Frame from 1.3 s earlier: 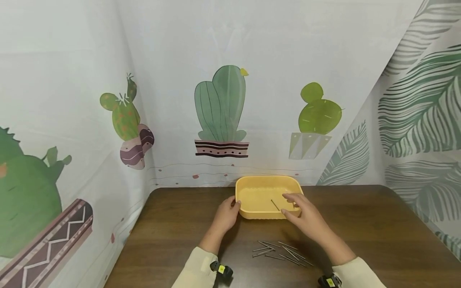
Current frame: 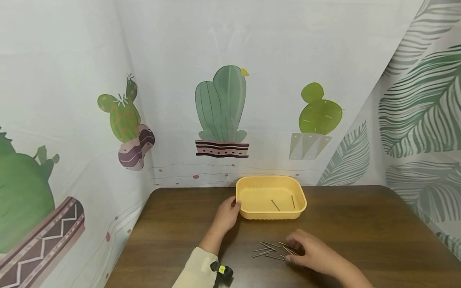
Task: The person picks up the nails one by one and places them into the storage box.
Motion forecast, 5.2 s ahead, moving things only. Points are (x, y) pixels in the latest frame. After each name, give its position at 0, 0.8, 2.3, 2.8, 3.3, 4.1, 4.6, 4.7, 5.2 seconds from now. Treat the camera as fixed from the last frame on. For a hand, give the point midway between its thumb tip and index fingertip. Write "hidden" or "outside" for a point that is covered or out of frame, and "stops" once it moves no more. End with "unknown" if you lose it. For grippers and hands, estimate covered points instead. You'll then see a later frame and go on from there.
metal nail: hidden hidden hidden hidden (287, 252) (288, 238) (285, 213) (285, 212) (286, 201)
right hand: (288, 253) (290, 258) (289, 258) (289, 255) (288, 250) (289, 231) (289, 211) (289, 208) (291, 197)

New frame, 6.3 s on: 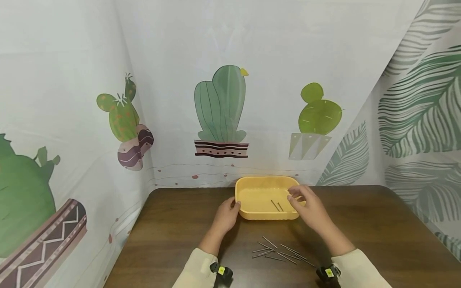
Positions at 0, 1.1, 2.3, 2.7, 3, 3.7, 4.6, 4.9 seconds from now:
right hand: (291, 195) (291, 215) (295, 254) (296, 255) (297, 255) (297, 255) (296, 248) (296, 246)

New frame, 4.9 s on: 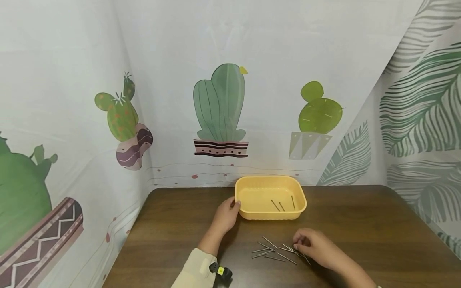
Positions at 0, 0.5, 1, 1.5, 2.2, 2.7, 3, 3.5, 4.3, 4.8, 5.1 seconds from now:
metal nail: (305, 258) (304, 252) (298, 238) (293, 222) (285, 204) (277, 195) (273, 192) (270, 190) (263, 207) stops
right hand: (295, 246) (298, 242) (295, 234) (292, 220) (288, 200) (281, 193) (277, 189) (273, 188) (274, 190) (275, 193) (277, 198)

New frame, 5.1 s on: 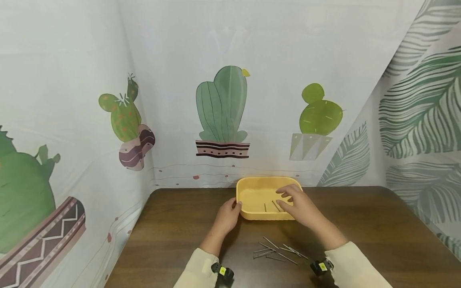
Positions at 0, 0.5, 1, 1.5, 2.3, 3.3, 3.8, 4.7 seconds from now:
right hand: (278, 198) (283, 210) (287, 225) (291, 242) (292, 257) (294, 257) (294, 256) (292, 251)

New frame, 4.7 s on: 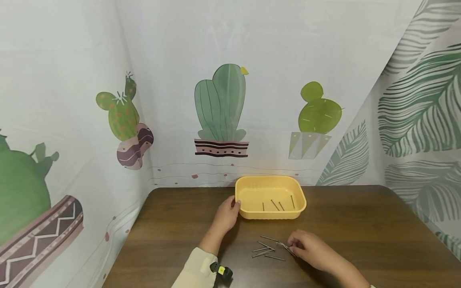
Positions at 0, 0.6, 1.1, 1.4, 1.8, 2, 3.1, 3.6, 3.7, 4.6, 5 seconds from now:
metal nail: (283, 246) (282, 239) (285, 227) (286, 219) (287, 208) (286, 203) (286, 188) (286, 187) (286, 188) (284, 208) (284, 208)
right hand: (291, 249) (290, 243) (292, 232) (294, 224) (294, 212) (293, 209) (294, 189) stops

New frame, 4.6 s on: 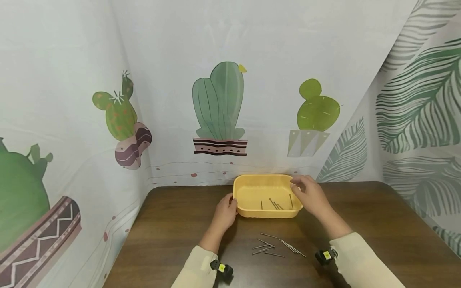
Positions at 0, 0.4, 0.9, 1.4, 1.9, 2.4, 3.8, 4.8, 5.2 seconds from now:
metal nail: hidden hidden hidden hidden (287, 244) (287, 244) (285, 243) (285, 241) (284, 235)
right hand: (294, 184) (294, 187) (295, 195) (294, 213) (292, 231) (291, 245) (294, 249) (293, 246) (293, 240)

